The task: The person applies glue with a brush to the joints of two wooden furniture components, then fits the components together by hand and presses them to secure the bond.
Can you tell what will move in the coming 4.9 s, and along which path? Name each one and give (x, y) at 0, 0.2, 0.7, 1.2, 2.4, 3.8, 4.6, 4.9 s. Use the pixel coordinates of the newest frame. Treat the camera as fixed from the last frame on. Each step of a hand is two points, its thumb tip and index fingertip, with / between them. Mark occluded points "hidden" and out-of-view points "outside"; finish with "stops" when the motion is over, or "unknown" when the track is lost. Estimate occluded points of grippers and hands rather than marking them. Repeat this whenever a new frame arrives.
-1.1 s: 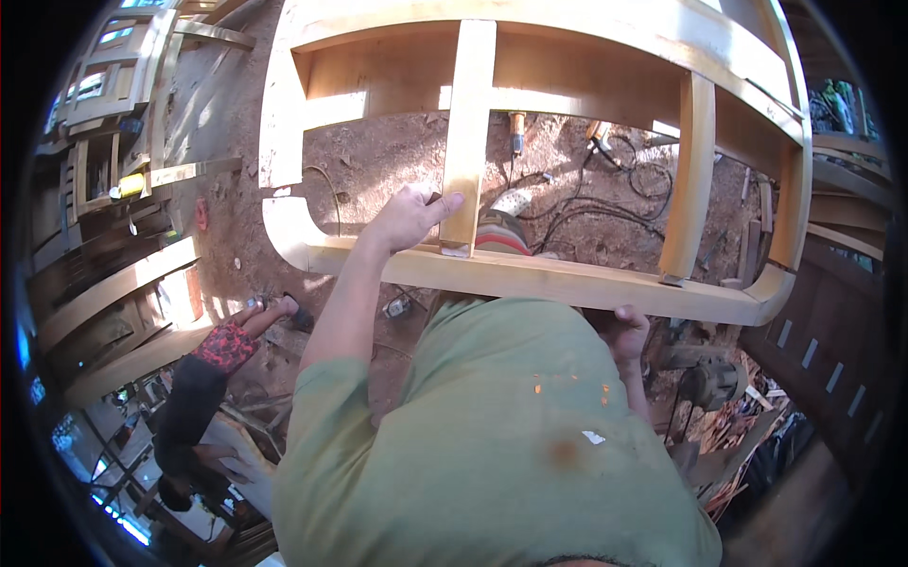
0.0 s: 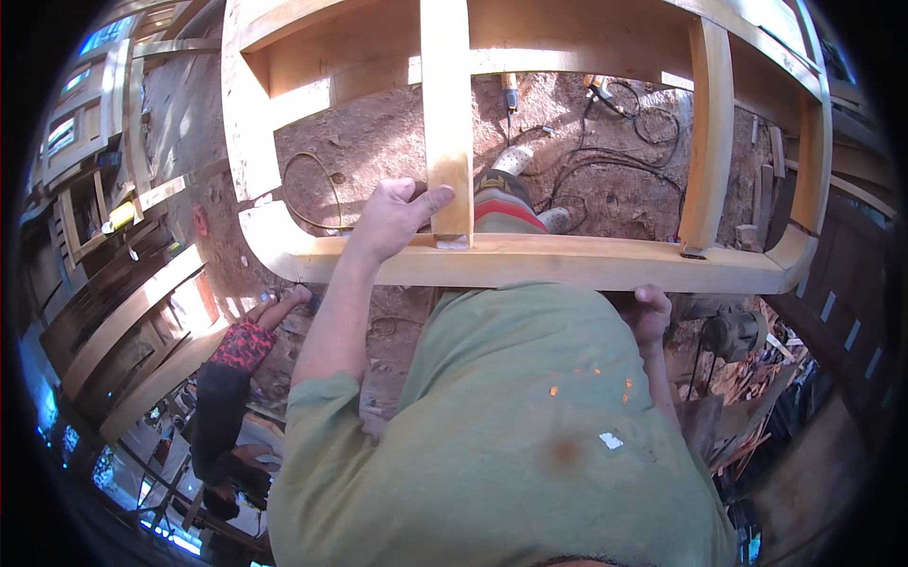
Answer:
wooden rail with curved ends: (546, 262) (534, 258) (526, 255) (512, 264) (495, 256) (448, 258) (422, 258) (440, 277)
left hand: (450, 191)/(445, 199) (450, 189)/(444, 200) (209, 191)/(228, 202) (236, 196)/(268, 195) (248, 171)/(269, 166) (267, 230)/(289, 193) (267, 230)/(287, 199) (207, 207)/(219, 194)
right hand: (642, 291)/(617, 259) (644, 290)/(620, 259) (645, 286)/(621, 256) (650, 303)/(630, 270) (503, 280)/(468, 257) (401, 282)/(382, 249) (372, 277)/(353, 240) (362, 273)/(347, 238)

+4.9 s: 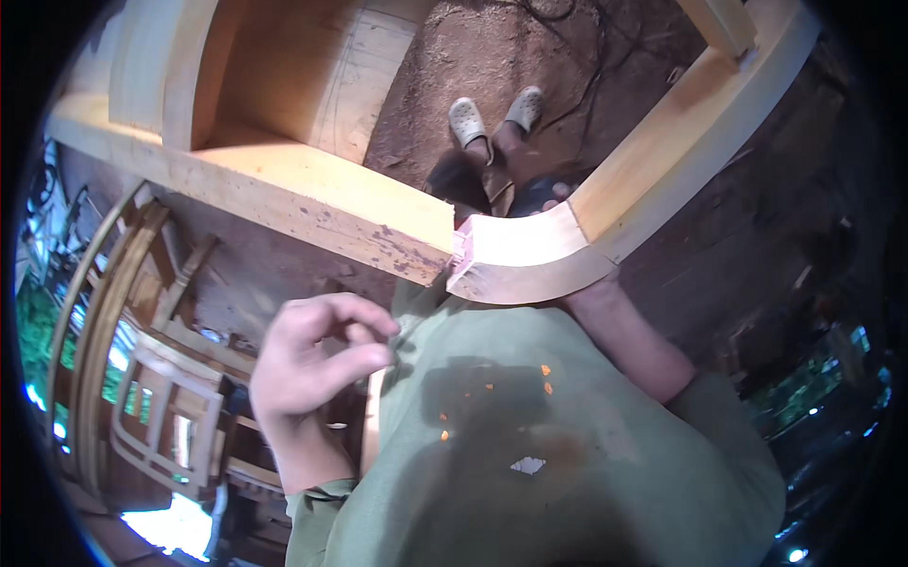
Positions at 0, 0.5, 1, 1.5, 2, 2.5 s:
wooden rail with curved ends: (702, 125) (654, 166) (614, 212) (595, 221) (595, 212) (597, 204)
left hand: (398, 348)/(388, 315) (557, 276)/(520, 223) (521, 289)/(513, 234) (512, 274)/(492, 242) (509, 277)/(488, 231) (514, 278)/(490, 231)
right hand: (617, 204)/(571, 186) (637, 232)/(613, 195) (648, 250)/(627, 205) (655, 299)/(628, 241) (655, 290)/(642, 233) (659, 274)/(638, 214)

